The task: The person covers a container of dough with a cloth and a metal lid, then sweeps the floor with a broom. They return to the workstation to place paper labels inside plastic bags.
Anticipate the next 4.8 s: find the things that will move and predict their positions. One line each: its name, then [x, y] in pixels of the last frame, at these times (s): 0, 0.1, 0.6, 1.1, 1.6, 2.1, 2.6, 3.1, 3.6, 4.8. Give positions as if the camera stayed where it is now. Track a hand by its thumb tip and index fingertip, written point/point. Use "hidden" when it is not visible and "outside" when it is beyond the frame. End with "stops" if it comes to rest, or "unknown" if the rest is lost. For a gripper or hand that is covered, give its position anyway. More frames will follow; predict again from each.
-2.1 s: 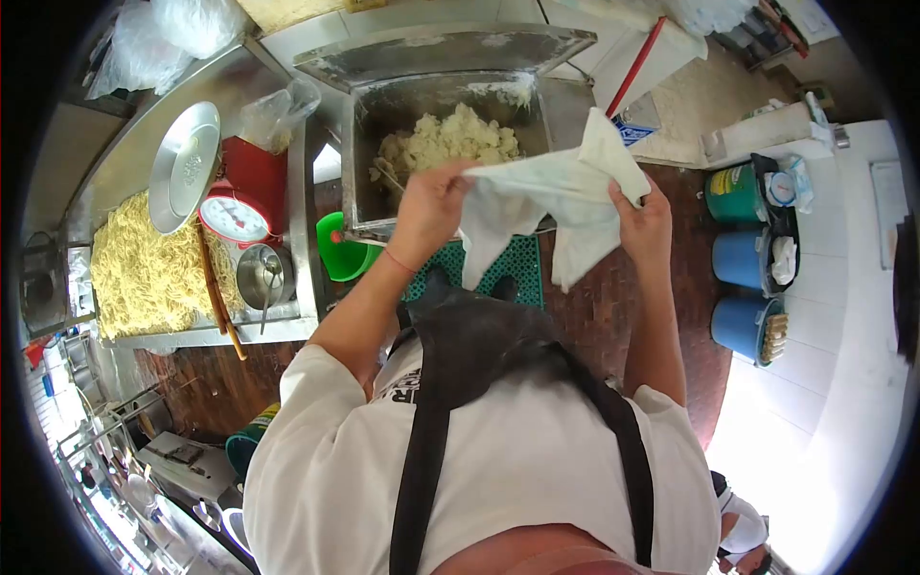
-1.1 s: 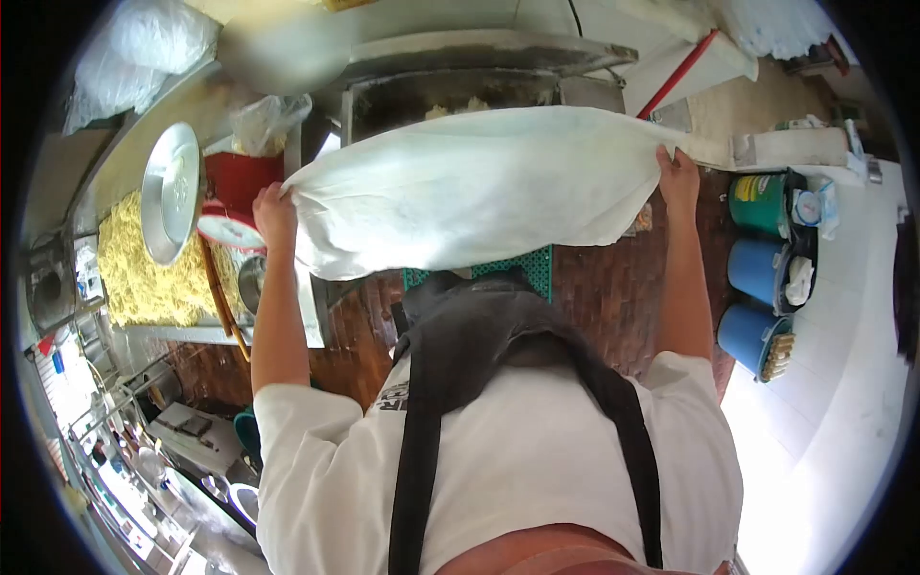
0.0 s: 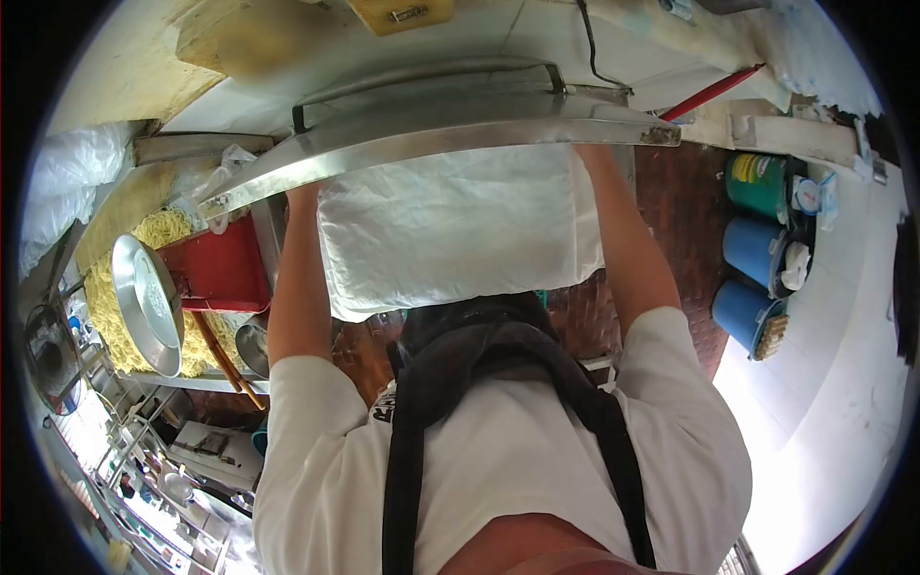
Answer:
white cloth: [457, 223] [457, 225] [452, 222] [451, 213] [449, 205] [447, 201] [444, 208] [441, 211] [439, 213] [433, 209]
left hand: [318, 149]/[314, 140] [313, 156]/[308, 146] [309, 170]/[304, 165] [315, 252]/[304, 240] [327, 262]/[335, 262] [312, 251]/[312, 244] [306, 238]/[316, 235] [293, 178]/[304, 174] [292, 147]/[306, 144] [310, 141]/[307, 133]
right hand: [563, 109]/[571, 95] [562, 122]/[570, 104] [568, 136]/[580, 121] [587, 200]/[601, 178] [583, 221]/[569, 219] [597, 202]/[596, 198] [586, 168]/[578, 170] [559, 134]/[572, 126] [546, 133]/[564, 123] [541, 131]/[564, 117]

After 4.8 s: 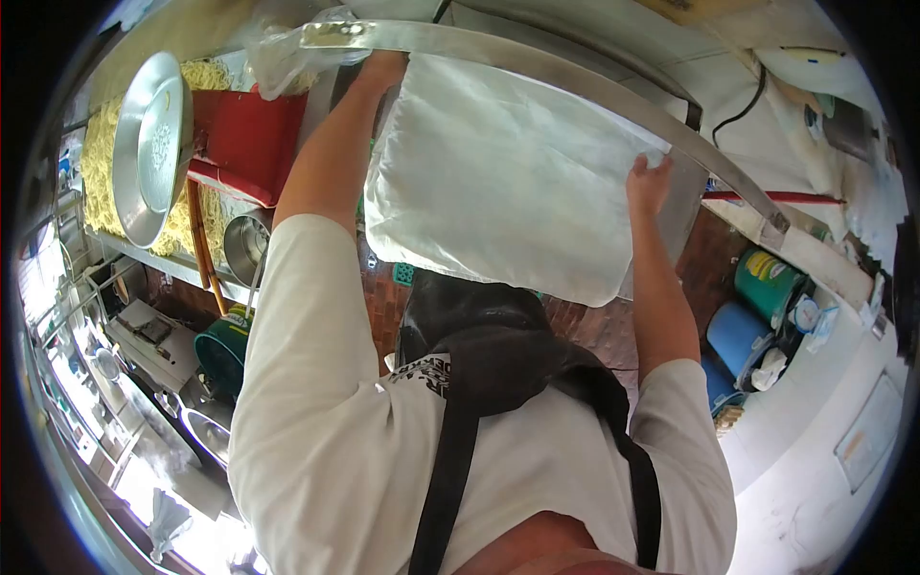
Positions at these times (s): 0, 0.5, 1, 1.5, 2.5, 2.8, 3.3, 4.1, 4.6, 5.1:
white cloth: [510, 175] [505, 175] [483, 184] [489, 183] [381, 246] [381, 246] [381, 246] [381, 246] hidden hidden
metal lid with handle: [563, 66] [563, 66] [563, 66] [563, 66] [533, 167] [524, 169] [525, 167] [640, 209] [640, 209] hidden
red-handled broom with green head: [776, 197] [776, 197] [776, 197] [776, 197] [776, 197] [776, 197] [776, 197] [776, 197] [728, 212] [712, 392]
left hand: [407, 51]/[406, 42] [379, 181]/[386, 190] [373, 173]/[386, 174] [367, 221]/[376, 220] [483, 276]/[501, 282] [467, 273]/[474, 290] [473, 278]/[474, 278] [727, 365]/[718, 364] [771, 186]/[763, 181] [711, 396]/[710, 385]
right hand: [642, 154]/[666, 152] [640, 155]/[664, 157] [639, 156]/[665, 155] [638, 156]/[665, 157] [753, 242]/[764, 226] [569, 204]/[587, 182] [574, 192]/[584, 184] [694, 423]/[699, 415] [698, 434]/[699, 429] [758, 449]/[763, 445]

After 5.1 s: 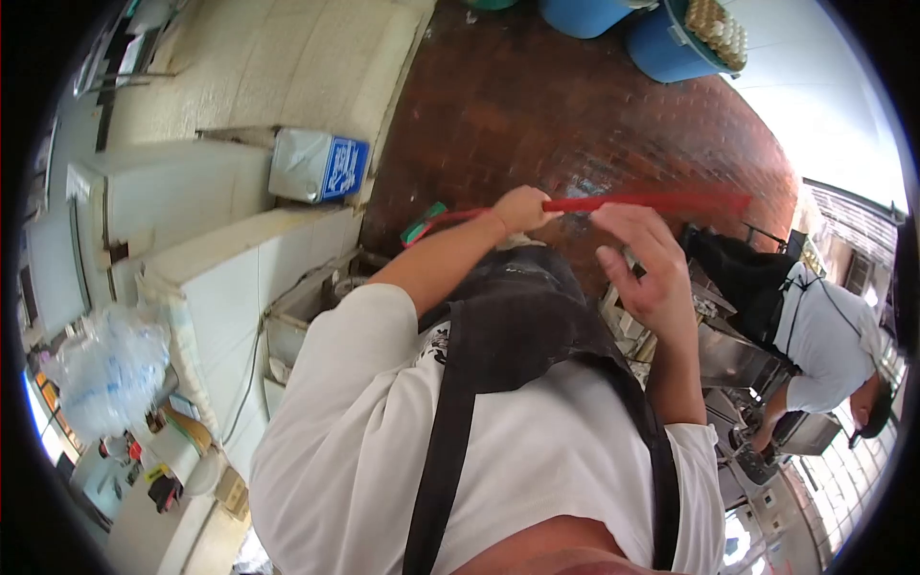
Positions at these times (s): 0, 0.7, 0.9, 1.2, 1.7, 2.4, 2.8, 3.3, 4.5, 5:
red-handled broom with green head: [561, 206] [531, 79] [509, 52] [520, 56] [545, 46] [606, 198] [543, 74] [612, 321] [497, 370] [547, 399]
left hand: [560, 217]/[545, 213] [545, 105]/[538, 103] [522, 72]/[515, 63] [532, 75]/[524, 70] [554, 67]/[544, 60] [600, 236]/[599, 236] [542, 90]/[538, 77] [589, 345]/[591, 344] [458, 374]/[464, 367] [531, 391]/[533, 388]
right hand: [601, 256]/[600, 225] [614, 172]/[614, 179] [567, 127]/[568, 135] [585, 135]/[589, 138] [621, 111]/[626, 111] [667, 304]/[666, 303] [556, 150]/[556, 156] [631, 418]/[631, 417] [417, 423]/[411, 414] [491, 419]/[486, 411]

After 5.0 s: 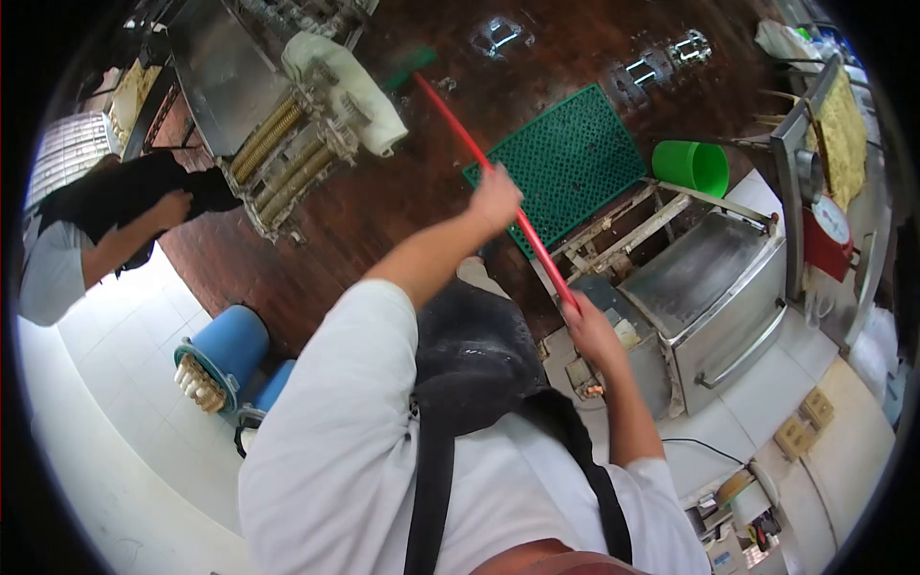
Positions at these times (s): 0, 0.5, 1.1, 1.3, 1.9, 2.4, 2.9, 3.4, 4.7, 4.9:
red-handled broom with green head: [494, 180] [502, 172] [560, 138] [562, 132] [623, 73] outside outside [533, 18] outside outside
left hand: [510, 201]/[506, 198] [515, 206]/[515, 205] [580, 195]/[576, 193] [584, 186]/[582, 186] [653, 129]/[648, 130] outside/[538, 1] outside [602, 22]/[597, 27] outside outside
right hand: [567, 306]/[567, 300] [572, 301]/[573, 299] [657, 270]/[656, 263] [659, 258]/[658, 252] [732, 163]/[723, 167] outside/[608, 8] outside [684, 13]/[704, 24] outside outside

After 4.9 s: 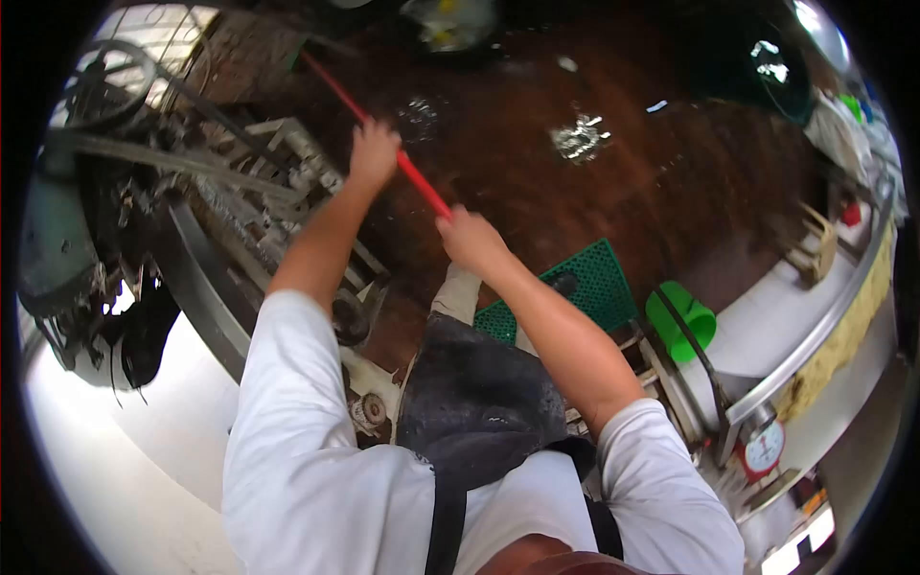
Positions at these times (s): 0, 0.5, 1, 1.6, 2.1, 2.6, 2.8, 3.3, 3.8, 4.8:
red-handled broom with green head: [378, 138] [612, 340] [678, 370] [687, 320] [718, 294] [788, 352] [799, 319] [804, 314] [821, 280] [812, 176]
left hand: [403, 154]/[396, 144] [620, 406]/[617, 403] [676, 414]/[670, 405] [667, 322]/[663, 314] [704, 311]/[699, 303] [772, 378]/[769, 374] [777, 336]/[773, 329] [789, 329]/[784, 322] [793, 292]/[789, 280] [804, 192]/[800, 187]
right hand: [435, 232]/[447, 223] [636, 487]/[640, 486] [696, 483]/[698, 474] [702, 416]/[704, 399] [740, 394]/[736, 382] [807, 444]/[810, 432] [828, 403]/[827, 392] [825, 392]/[824, 390] [833, 367]/[834, 367] [820, 227]/[805, 236]

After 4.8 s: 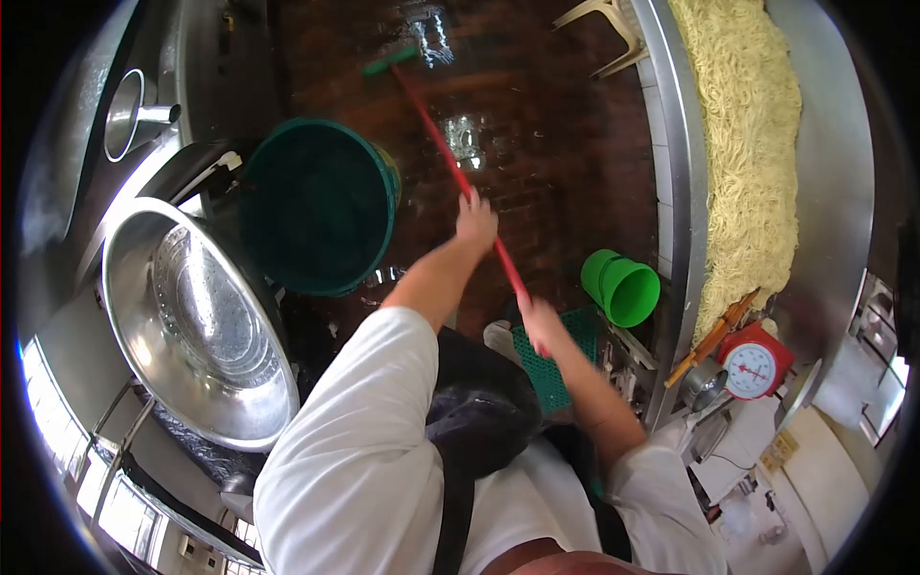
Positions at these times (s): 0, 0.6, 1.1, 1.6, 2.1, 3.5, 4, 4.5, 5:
red-handled broom with green head: [471, 201] [506, 84] [501, 258] [630, 227] [587, 194] [551, 386] [554, 354] [573, 388] [523, 420]
left hand: [492, 225]/[487, 215] [521, 140]/[526, 124] [520, 340]/[517, 333] [616, 316]/[615, 309] [589, 229]/[588, 222] [551, 417]/[552, 411] [547, 379]/[550, 370] [566, 412]/[570, 406] [511, 452]/[514, 446]
right hand: [522, 292]/[524, 318] [525, 171]/[520, 189] [540, 400]/[537, 415] [596, 375]/[591, 387] [589, 269]/[583, 290] [570, 472]/[564, 475] [543, 416]/[536, 418] [552, 464]/[543, 466] [511, 509]/[502, 514]

